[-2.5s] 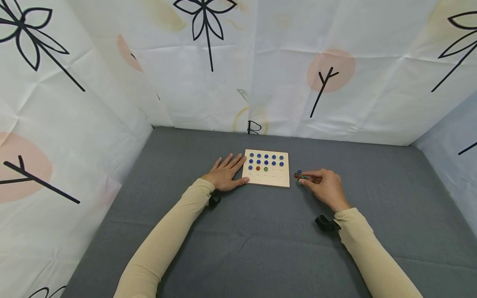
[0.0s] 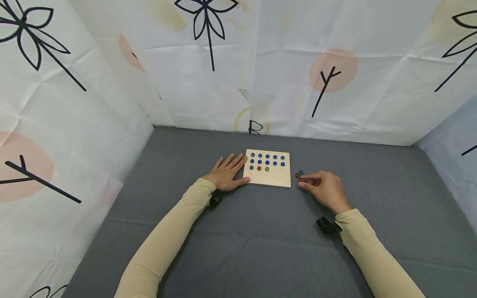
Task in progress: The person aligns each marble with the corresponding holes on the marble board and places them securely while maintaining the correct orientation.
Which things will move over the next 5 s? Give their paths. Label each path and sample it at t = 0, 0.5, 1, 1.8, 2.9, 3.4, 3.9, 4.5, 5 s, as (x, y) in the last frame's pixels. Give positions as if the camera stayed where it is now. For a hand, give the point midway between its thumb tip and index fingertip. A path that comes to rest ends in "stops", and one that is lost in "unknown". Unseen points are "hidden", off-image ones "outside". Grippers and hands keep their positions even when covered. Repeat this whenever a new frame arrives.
red glass marble: (300, 180) (297, 177) (292, 174) (284, 168) (276, 169) stops
right hand: (301, 182) (297, 179) (290, 176) (283, 170) (274, 170) (273, 170) (273, 170) (274, 170) (278, 170)

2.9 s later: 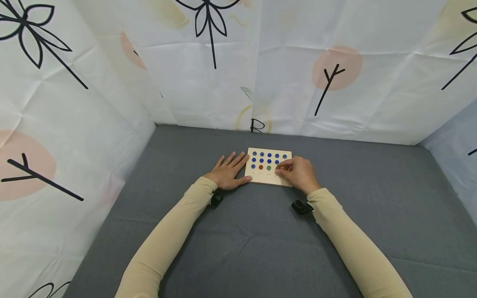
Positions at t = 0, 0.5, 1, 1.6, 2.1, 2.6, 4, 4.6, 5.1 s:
right hand: (276, 169) (275, 169) (275, 169) (275, 169) (280, 169) (287, 170) (303, 175) (302, 181) (301, 184)

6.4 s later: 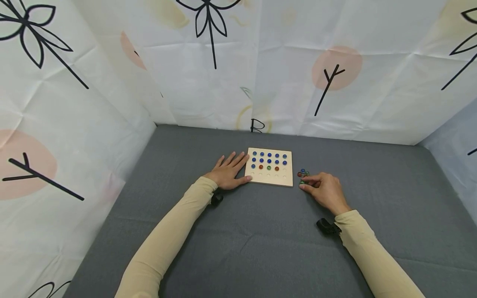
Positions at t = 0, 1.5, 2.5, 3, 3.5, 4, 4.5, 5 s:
green glass marble: (302, 182) (293, 170) (287, 168) stops
right hand: (302, 183) (292, 171) (287, 168) (285, 169) (285, 169) (286, 170) (291, 170) (301, 172)

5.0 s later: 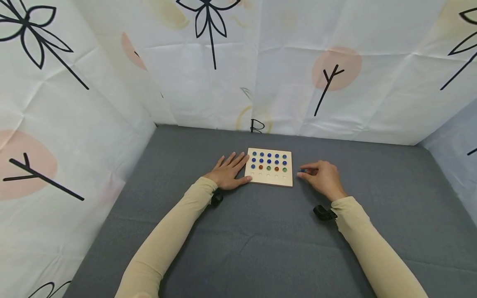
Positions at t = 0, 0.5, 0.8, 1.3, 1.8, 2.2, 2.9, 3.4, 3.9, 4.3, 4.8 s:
green glass marble: hidden hidden hidden (310, 175) (310, 176) (310, 177) (309, 178) (306, 178) (297, 178) (290, 176) (280, 176)
right hand: (300, 172) (304, 172) (308, 173) (312, 176) (312, 178) (311, 179) (310, 179) (307, 180) (297, 180) (290, 179) (280, 177)

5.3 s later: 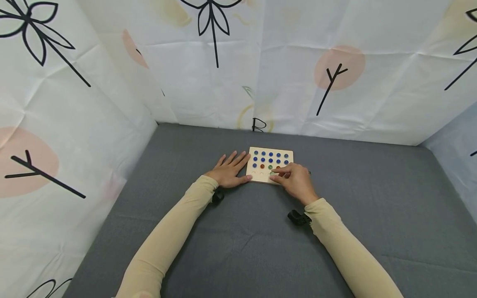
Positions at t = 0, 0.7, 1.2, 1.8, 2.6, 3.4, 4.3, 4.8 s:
green glass marble: (272, 174) (263, 174) (259, 173) (256, 172) stops
right hand: (270, 175) (261, 174) (257, 172) (254, 172) (252, 171) (253, 172) (266, 172) (277, 173)

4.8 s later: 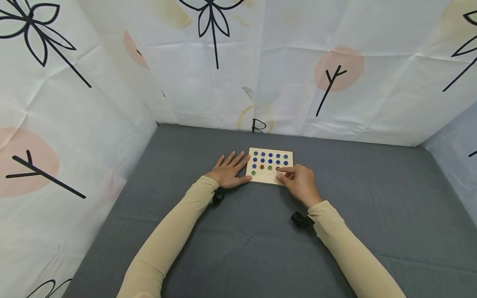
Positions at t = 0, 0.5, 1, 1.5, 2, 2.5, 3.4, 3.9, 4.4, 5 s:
brownish translucent marble: (306, 177) (306, 177) (306, 177) (306, 177) (306, 177) (306, 177) (305, 176) (304, 173) (299, 172) (286, 172)
right hand: (277, 174) (290, 174) (301, 176) (309, 176) (311, 178) (311, 180) (306, 177) (305, 174) (298, 174) (286, 173)

